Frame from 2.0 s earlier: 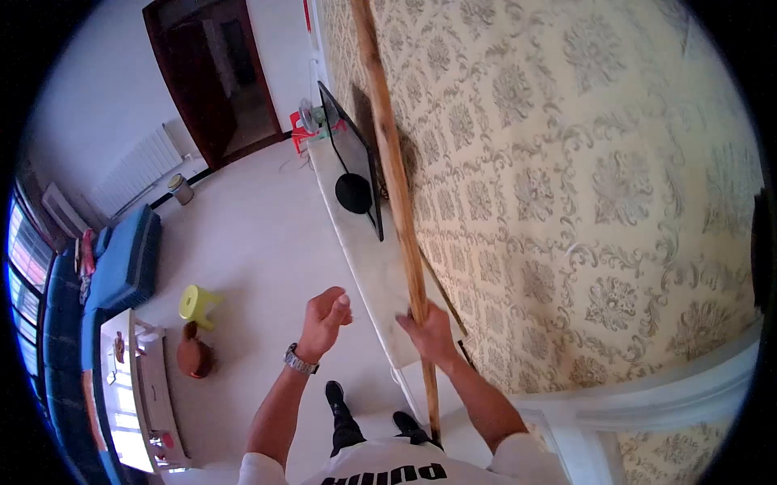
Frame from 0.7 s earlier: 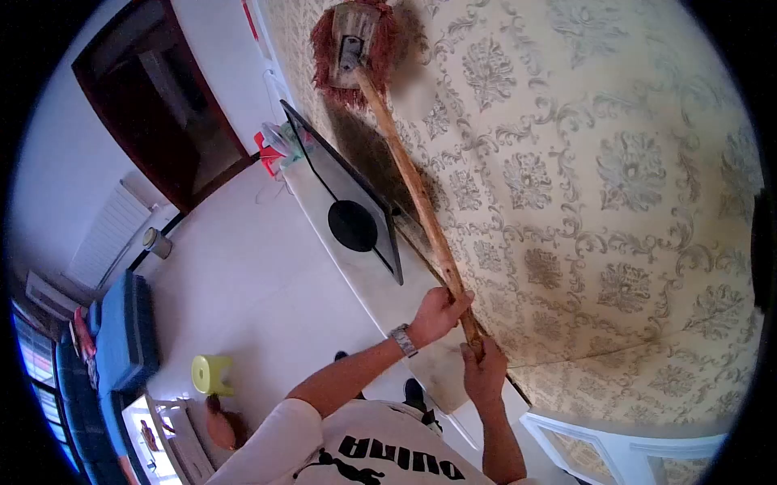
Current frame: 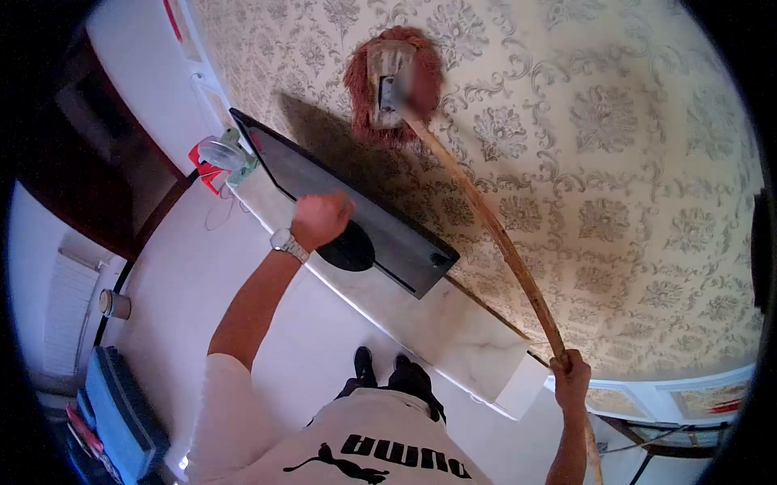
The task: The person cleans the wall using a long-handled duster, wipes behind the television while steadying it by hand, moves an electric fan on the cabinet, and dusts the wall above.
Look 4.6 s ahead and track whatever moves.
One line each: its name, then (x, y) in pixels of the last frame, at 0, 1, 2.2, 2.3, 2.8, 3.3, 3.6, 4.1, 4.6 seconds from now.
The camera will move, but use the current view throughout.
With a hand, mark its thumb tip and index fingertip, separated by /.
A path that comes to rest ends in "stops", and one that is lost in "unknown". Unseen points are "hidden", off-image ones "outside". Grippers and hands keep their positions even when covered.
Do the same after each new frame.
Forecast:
long wooden-handled duster with red mop head: (510, 252) (440, 199) (423, 204) (426, 207) (439, 215) (420, 213) (433, 217) (453, 234) (441, 223)
left hand: (351, 206)/(336, 207) (338, 161)/(327, 156) (333, 151)/(317, 152) stops
right hand: (554, 361)/(562, 359) (512, 245)/(525, 238) (435, 215)/(438, 209) (440, 220)/(443, 213) (463, 232)/(465, 221) (435, 227)/(438, 218) (455, 232)/(454, 221) (487, 254)/(485, 241) (463, 240)/(466, 232)

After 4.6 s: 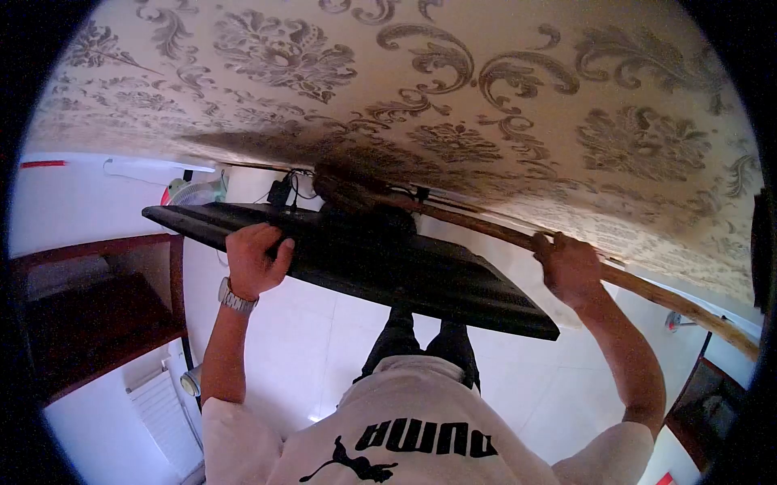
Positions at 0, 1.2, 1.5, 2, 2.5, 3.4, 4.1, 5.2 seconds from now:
long wooden-handled duster with red mop head: (504, 234) (461, 213) (447, 206) (502, 234) (513, 244) (503, 246) (519, 253) (488, 240)
right hand: (545, 261)/(543, 238) (486, 229)/(494, 213) (471, 222)/(477, 208) (549, 260)/(554, 247) (559, 271)/(567, 260) (532, 267)/(538, 256) (559, 281)/(567, 270) (579, 292)/(594, 271)

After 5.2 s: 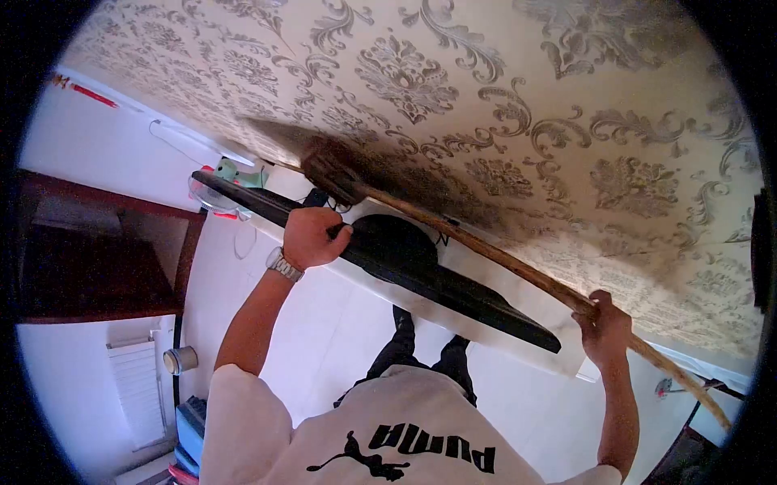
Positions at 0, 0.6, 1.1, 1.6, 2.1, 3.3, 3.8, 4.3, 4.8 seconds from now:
long wooden-handled duster with red mop head: (510, 263) (508, 247) (545, 298) (575, 322) (539, 284) (502, 252) (409, 192) (390, 188) (381, 183)
right hand: (580, 315)/(594, 298) (585, 313)/(596, 306) (604, 352)/(613, 352) (636, 391)/(644, 389) (586, 326)/(599, 325) (566, 298)/(579, 299) (456, 215)/(470, 207) (412, 201)/(420, 192) (408, 198)/(413, 175)

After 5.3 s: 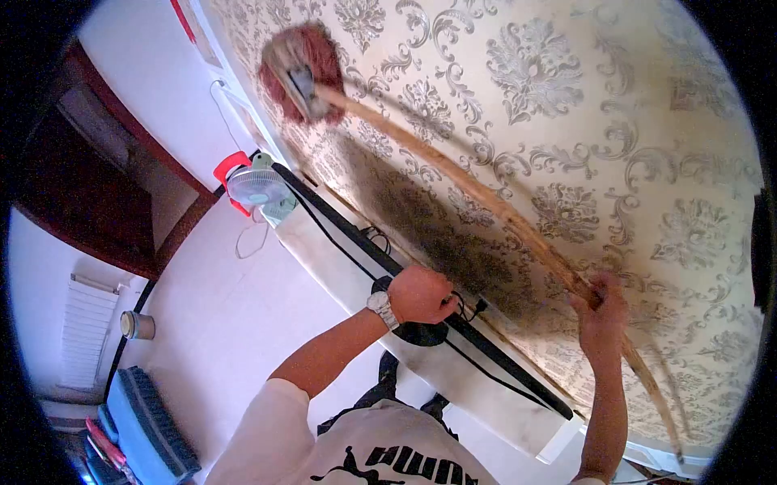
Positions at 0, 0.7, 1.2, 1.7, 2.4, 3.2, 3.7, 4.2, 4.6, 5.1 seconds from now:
long wooden-handled duster with red mop head: (510, 218) (559, 335) (607, 360) (684, 282) (562, 360) (622, 330) (587, 384) (602, 422) (616, 431) (637, 447)
left hand: (454, 300)/(435, 297) (455, 303)/(441, 299) (453, 302)/(436, 297) (453, 302)/(435, 299) (451, 300)/(437, 297) (456, 303)/(443, 299) (423, 355)/(415, 354) (394, 411)/(387, 403) (404, 450)/(395, 442) outside/(430, 479)
right hand: (574, 299)/(591, 282) (603, 404)/(614, 405) (639, 422)/(650, 423) (671, 405)/(671, 408) (599, 445)/(606, 448) (630, 434)/(636, 435) (611, 451)/(616, 456) outside outside (583, 482)/(574, 483)

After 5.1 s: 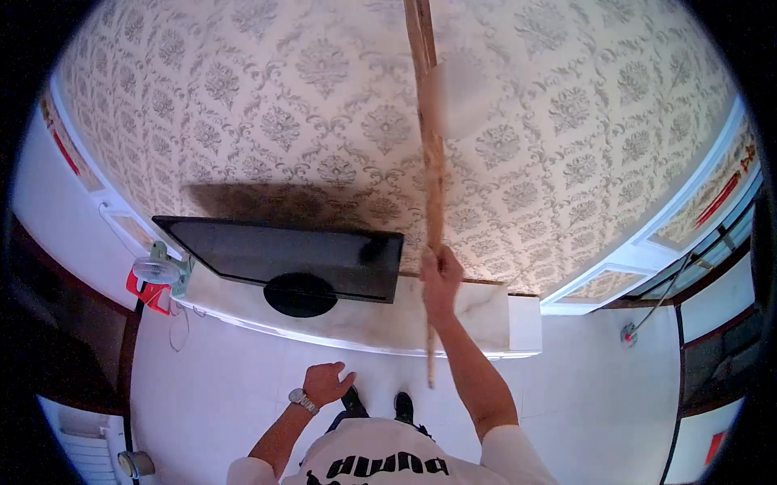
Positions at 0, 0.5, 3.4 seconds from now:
long wooden-handled duster with red mop head: (435, 182) (408, 176) hidden
left hand: (354, 377)/(340, 372) (359, 404)/(327, 388) unknown
right hand: (426, 250)/(426, 262) (378, 289)/(376, 298) unknown

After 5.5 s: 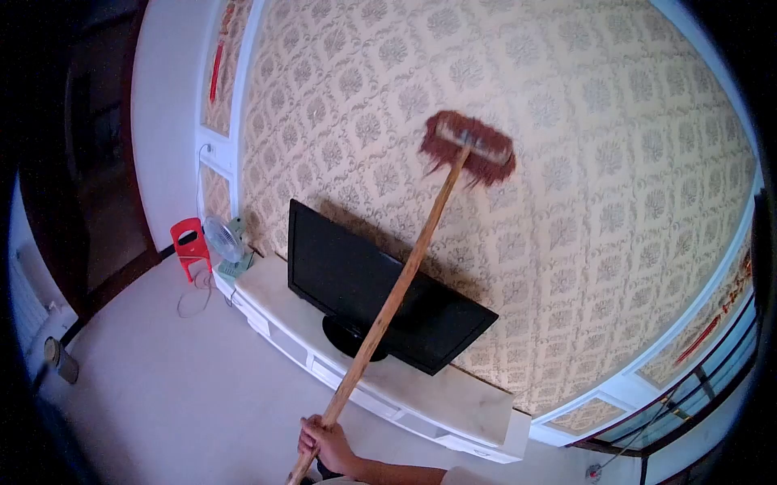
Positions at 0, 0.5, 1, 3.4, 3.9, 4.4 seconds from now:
long wooden-handled duster with red mop head: hidden hidden (436, 81) hidden (308, 339) (311, 342)

